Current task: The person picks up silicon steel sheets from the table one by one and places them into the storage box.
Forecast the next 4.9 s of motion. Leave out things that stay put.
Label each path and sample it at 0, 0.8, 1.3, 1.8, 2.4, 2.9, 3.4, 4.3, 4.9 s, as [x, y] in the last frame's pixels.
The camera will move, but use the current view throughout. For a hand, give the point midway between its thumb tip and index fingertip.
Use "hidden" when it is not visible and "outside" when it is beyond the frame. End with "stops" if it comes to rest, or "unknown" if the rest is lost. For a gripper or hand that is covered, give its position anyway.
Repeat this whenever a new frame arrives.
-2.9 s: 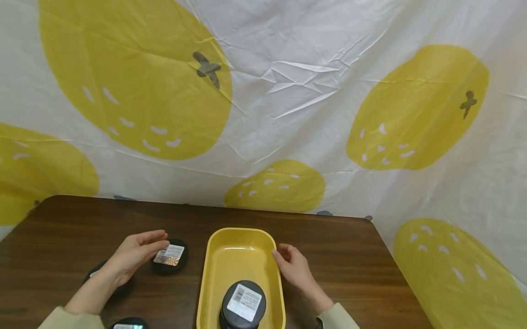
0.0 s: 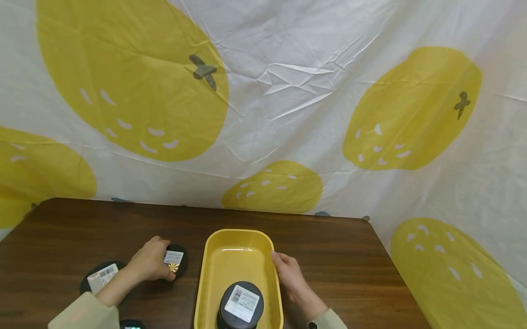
black round steel disc with label: [172, 261] [181, 251] [189, 241] [198, 233] [210, 226] [218, 224] [227, 224] [241, 230] [245, 239]
left hand: [175, 254] [183, 243] [191, 235] [199, 226] [209, 221] [218, 221] [225, 222] [238, 225] [242, 232]

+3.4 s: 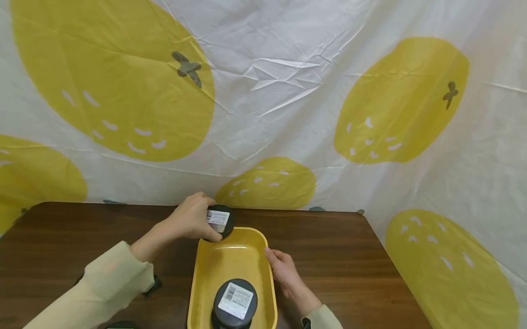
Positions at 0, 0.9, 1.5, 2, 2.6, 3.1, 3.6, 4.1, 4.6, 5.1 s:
black round steel disc with label: [218, 222] [233, 227] [237, 236] [240, 241] [240, 246] [238, 249] [239, 255] [237, 260] stops
left hand: [217, 220] [230, 222] [235, 230] [237, 235] [237, 240] [236, 245] [235, 252] [234, 257] stops

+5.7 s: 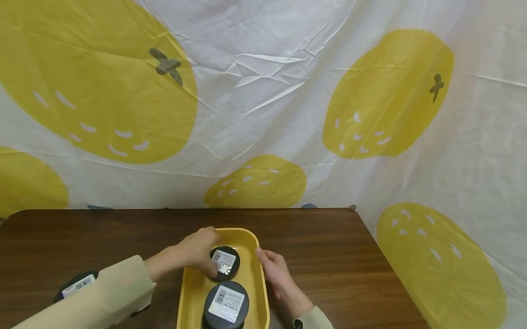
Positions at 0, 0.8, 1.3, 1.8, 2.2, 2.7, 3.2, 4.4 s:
left hand: [214, 256] [207, 247] [195, 249] [182, 252] [165, 260] [149, 272] [136, 284] [128, 307]

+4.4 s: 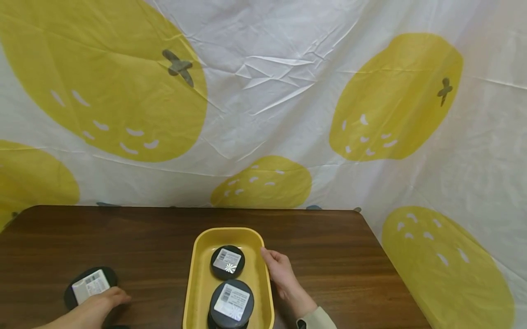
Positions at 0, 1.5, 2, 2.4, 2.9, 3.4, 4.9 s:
black round steel disc with label: [119, 327] [119, 327] [123, 327] [133, 310] [147, 287] [154, 276] [190, 250]
left hand: [136, 302] [132, 318] [131, 319] unknown

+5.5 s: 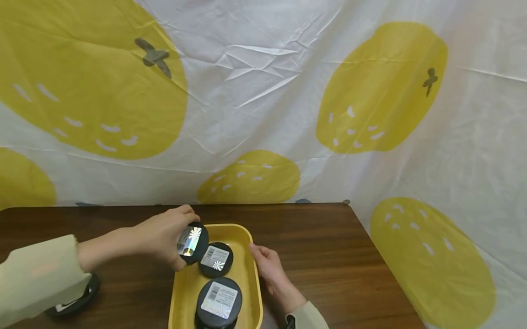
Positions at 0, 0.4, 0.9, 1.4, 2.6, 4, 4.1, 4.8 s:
black round steel disc with label: [192, 243] [206, 242] [215, 243] [217, 249] [221, 253] stops
left hand: [194, 237] [206, 237] [215, 239] [217, 244] [221, 247] [222, 248] [222, 249] [219, 246]

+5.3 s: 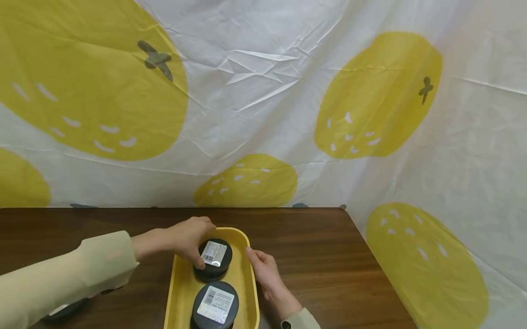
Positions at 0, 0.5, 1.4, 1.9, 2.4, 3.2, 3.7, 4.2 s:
left hand: [211, 243] [206, 240] [192, 234] [183, 232] [169, 232] [143, 239] [124, 250] [109, 263]

